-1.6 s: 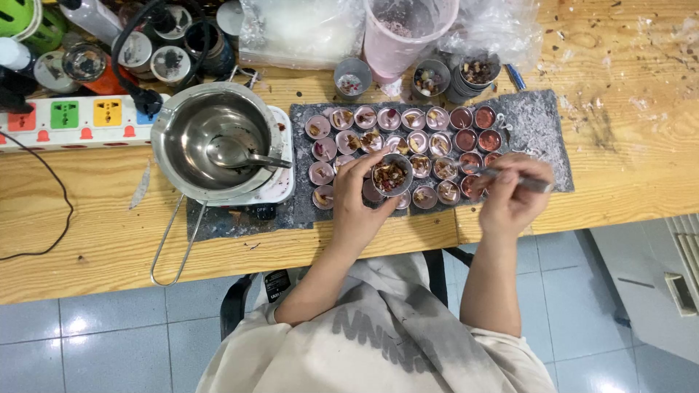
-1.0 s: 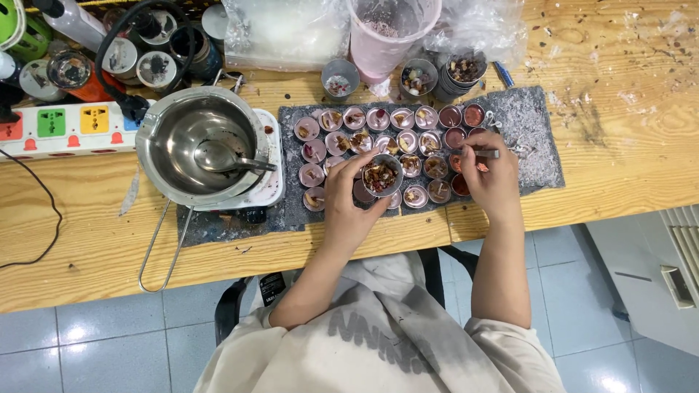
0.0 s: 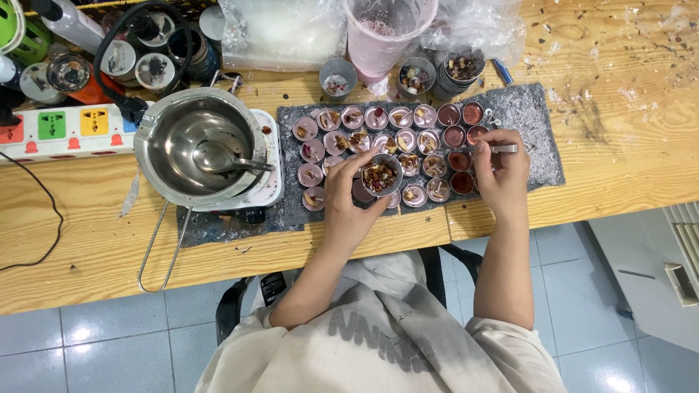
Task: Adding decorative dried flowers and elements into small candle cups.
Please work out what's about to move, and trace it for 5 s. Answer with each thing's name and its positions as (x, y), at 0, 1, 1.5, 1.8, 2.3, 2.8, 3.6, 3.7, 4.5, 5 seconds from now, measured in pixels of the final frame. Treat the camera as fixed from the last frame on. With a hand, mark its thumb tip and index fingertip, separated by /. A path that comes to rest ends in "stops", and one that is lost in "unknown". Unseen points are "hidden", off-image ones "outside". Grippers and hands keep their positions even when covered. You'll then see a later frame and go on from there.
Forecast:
small metal cup of dried flower petals: (380, 176) (380, 175) (380, 176) (380, 176) (378, 176) (369, 168) (305, 64) (302, 63) (311, 76) (311, 76)
metal tweezers: (487, 150) (480, 137) (474, 128) (474, 127) (506, 139) (520, 177) (571, 177) (566, 173) (542, 149) (543, 148)
left hand: (390, 198)/(368, 156) (389, 199)/(368, 156) (389, 199)/(368, 157) (389, 199)/(368, 156) (388, 198)/(366, 155) (383, 188)/(360, 143) (307, 82)/(279, 33) (303, 82)/(276, 31) (405, 112)/(388, 70) (437, 118)/(452, 105)
right hand: (481, 143)/(486, 137) (485, 128)/(486, 126) (480, 116)/(481, 116) (479, 115)/(480, 116) (522, 130)/(521, 131) (541, 174)/(538, 176) (573, 178)/(574, 173) (561, 172)/(568, 166) (534, 143)/(541, 139) (503, 127)/(502, 115)

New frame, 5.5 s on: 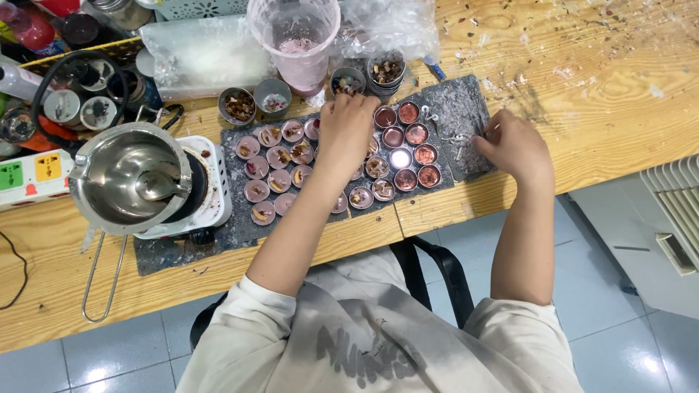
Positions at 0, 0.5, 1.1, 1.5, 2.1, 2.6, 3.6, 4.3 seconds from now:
metal tweezers: (488, 137) (491, 135) hidden hidden hidden hidden (463, 112) (431, 116)
left hand: (368, 122)/(375, 103) (372, 128)/(367, 98) (417, 154)/(419, 127) (443, 148)/(468, 123) (442, 139)/(444, 137) (464, 133)/(443, 124) (418, 114)/(424, 102) (370, 122)/(370, 103)
right hand: (475, 144)/(492, 133) (511, 134)/(509, 128) (465, 135)/(482, 134) (481, 147)/(495, 138) (480, 155)/(482, 152) (485, 154)/(488, 149) (441, 113)/(442, 103) (419, 122)/(420, 113)

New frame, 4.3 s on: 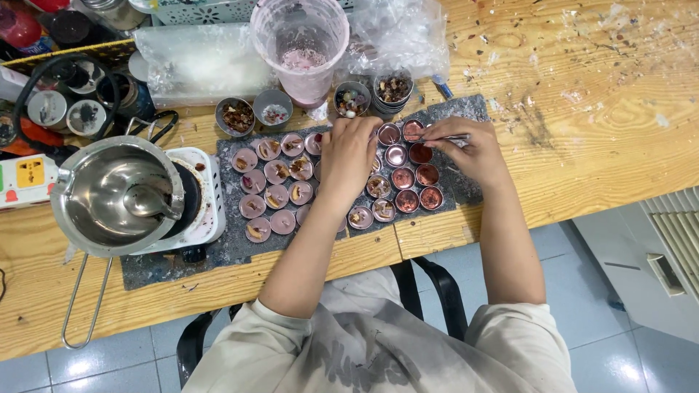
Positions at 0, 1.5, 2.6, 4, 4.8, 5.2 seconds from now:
metal tweezers: (439, 138) (437, 125) (494, 135) hidden hidden hidden
left hand: (376, 141)/(377, 122) (374, 139)/(373, 114) (377, 145)/(375, 120) (410, 159)/(413, 135) (407, 173)/(414, 159) (409, 168)/(413, 154)
right hand: (427, 144)/(428, 136) (428, 128)/(429, 124) (487, 134)/(489, 130) (452, 169)/(454, 164) (428, 172)/(430, 168) (416, 178)/(419, 163)

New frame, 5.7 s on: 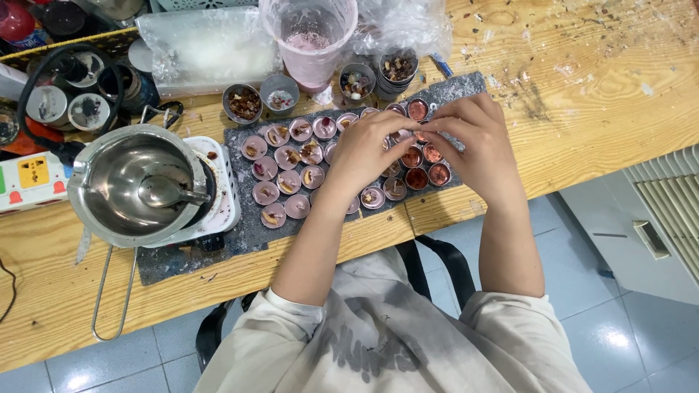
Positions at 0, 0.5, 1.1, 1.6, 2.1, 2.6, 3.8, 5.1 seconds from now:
short white candle wick with metal tab: (415, 132) (419, 130) (421, 109) (391, 110) hidden hidden hidden hidden
left hand: (414, 142)/(415, 126) (415, 136)/(413, 126) (388, 126)/(387, 103) (381, 124)/(382, 106) (381, 125)/(382, 108) (382, 126)/(383, 109) (478, 184)/(478, 169) (417, 168)/(421, 152)
right hand: (425, 142)/(425, 127) (425, 139)/(430, 129) (422, 116)/(428, 108) (404, 116)/(396, 110) (400, 114)/(397, 110) (405, 112)/(401, 108) (477, 137)/(478, 128) (421, 170)/(426, 162)

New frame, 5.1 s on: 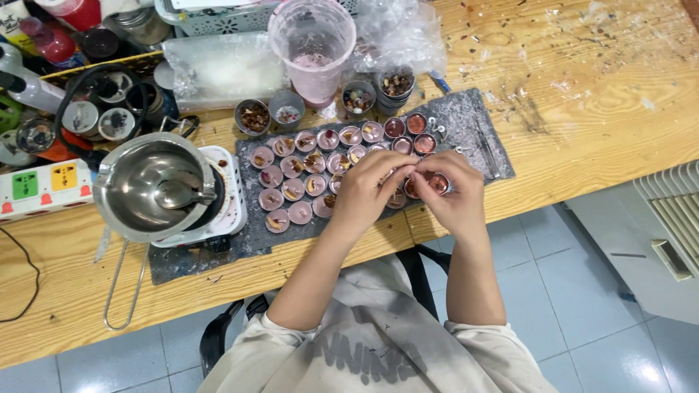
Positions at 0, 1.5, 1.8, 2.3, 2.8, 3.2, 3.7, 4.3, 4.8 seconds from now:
metal tweezers: (486, 150) (486, 150) (486, 150) (486, 150) (486, 150) (502, 136) (491, 155) (476, 133) (249, 126)
short white candle wick with metal tab: (418, 164) (382, 189) (384, 188) (386, 188) (379, 175) (376, 171) (373, 171) (373, 172) hidden
left hand: (409, 173)/(412, 157) (384, 193)/(378, 186) (386, 197)/(378, 186) (385, 194)/(378, 183) (378, 180)/(369, 171) (375, 179)/(366, 170) (372, 177)/(362, 169) (372, 176)/(365, 167) (383, 174)/(368, 160)
right hand: (414, 175)/(418, 167) (394, 192)/(395, 185) (397, 192)/(398, 185) (397, 192)/(397, 184) (492, 153)/(505, 151) (506, 150)/(514, 148) (495, 150)/(503, 148) (484, 130)/(492, 124) (246, 127)/(243, 107)

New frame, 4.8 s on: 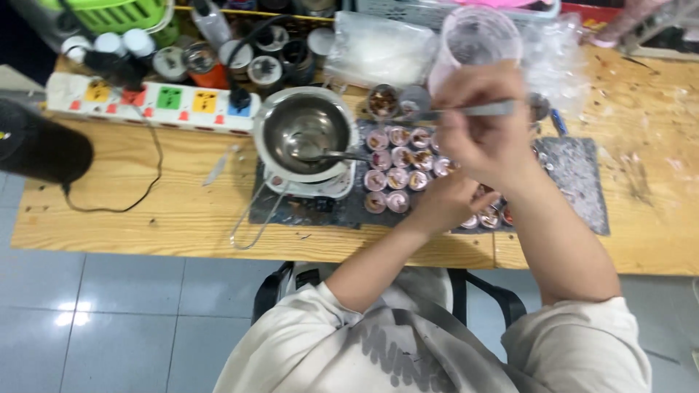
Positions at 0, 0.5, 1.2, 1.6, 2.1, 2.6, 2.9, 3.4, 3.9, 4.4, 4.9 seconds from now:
metal tweezers: (464, 111) hidden hidden (395, 111) (523, 161) (607, 194) (607, 194) (607, 194) hidden hidden hidden
short white candle wick with metal tab: hidden hidden (499, 188) (498, 189) (517, 189) (537, 188) (531, 189) (528, 185) (560, 163) (528, 153) (526, 150)
left hand: (496, 196)/(482, 178) (496, 195)/(491, 181) (499, 192)/(492, 184) (500, 193)/(490, 183) (498, 191)/(494, 184) (530, 193)/(529, 181) (526, 197)/(526, 181) (521, 195)/(522, 179) (496, 180)/(502, 163) stops
right hand: (446, 112)/(465, 93) (342, 123)/(335, 111) (369, 107)/(355, 100) (430, 125)/(417, 113) (631, 203)/(637, 207) (546, 202)/(552, 191) (535, 199)/(543, 189) (533, 193)/(540, 183) (563, 171)/(569, 164) (532, 157)/(536, 150) (529, 156)/(535, 151)

